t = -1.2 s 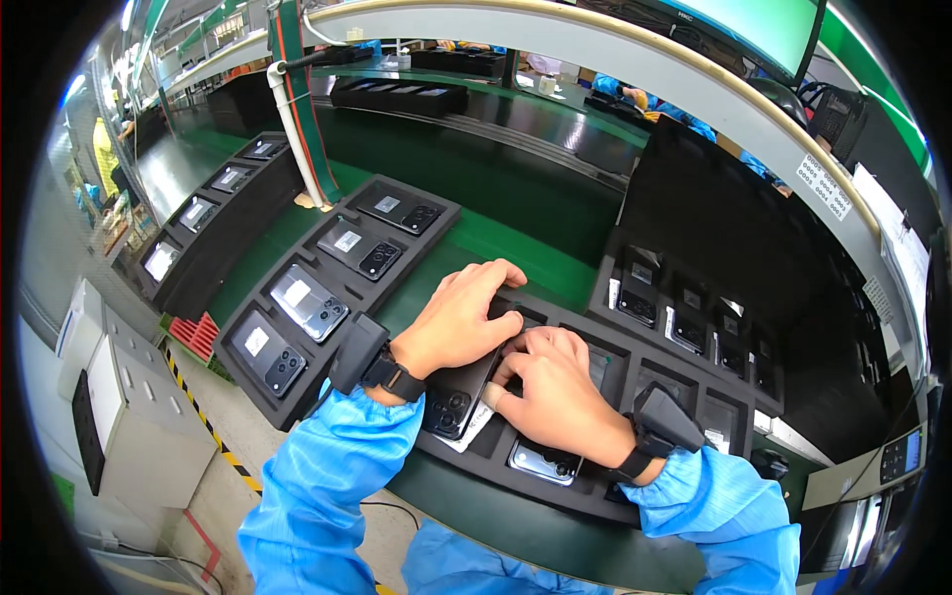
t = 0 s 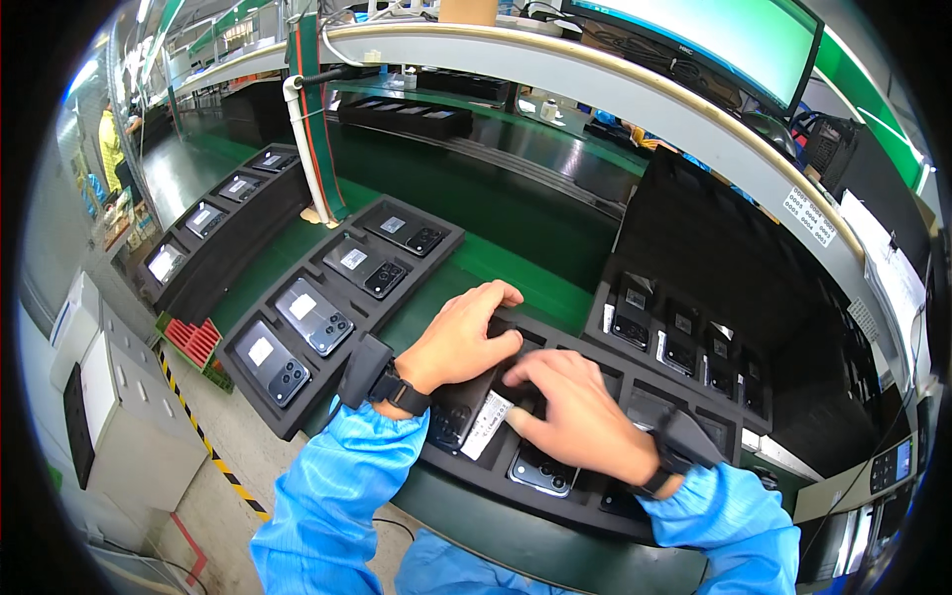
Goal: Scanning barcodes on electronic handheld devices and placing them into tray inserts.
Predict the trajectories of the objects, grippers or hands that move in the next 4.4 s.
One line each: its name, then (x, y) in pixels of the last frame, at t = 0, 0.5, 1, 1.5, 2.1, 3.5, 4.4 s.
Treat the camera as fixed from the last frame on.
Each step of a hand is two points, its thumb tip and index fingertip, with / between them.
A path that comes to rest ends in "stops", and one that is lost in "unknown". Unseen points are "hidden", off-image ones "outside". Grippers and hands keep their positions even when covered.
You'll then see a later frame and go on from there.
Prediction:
black foam tray of phones: (602, 424) (610, 433) (668, 410) (685, 345) (678, 349) (690, 353) (690, 353)
dark smartphone: (460, 405) (629, 300) stops
white barcode label strip: (486, 424) (653, 322) stops
left hand: (513, 337)/(515, 301) (436, 398)/(422, 321) (466, 373)/(453, 304) (583, 298)/(589, 265) (570, 304)/(578, 265) (692, 464)/(703, 445) (703, 459)/(710, 437)
right hand: (518, 416)/(515, 384) (724, 532)/(755, 509) (746, 491)/(750, 484) (751, 402)/(770, 407) (749, 509)/(776, 501) (727, 524)/(723, 520) (728, 503)/(735, 500)

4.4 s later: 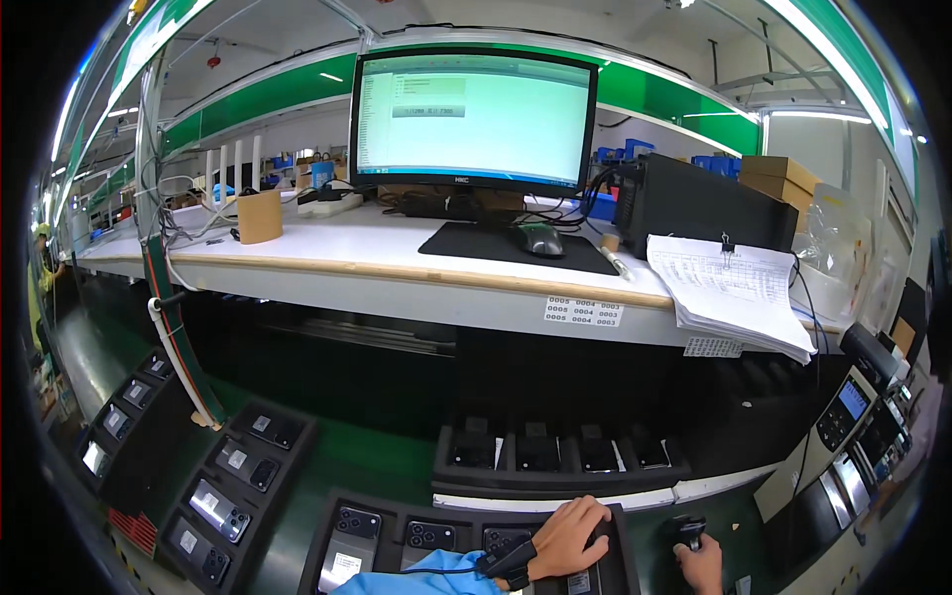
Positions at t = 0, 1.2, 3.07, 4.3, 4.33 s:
left hand: (606, 540)/(605, 519) (585, 537)/(599, 500) (612, 538)/(621, 503) (602, 545)/(597, 525) (603, 546)/(597, 526)
right hand: (679, 548)/(687, 540) (660, 543)/(667, 541) unknown

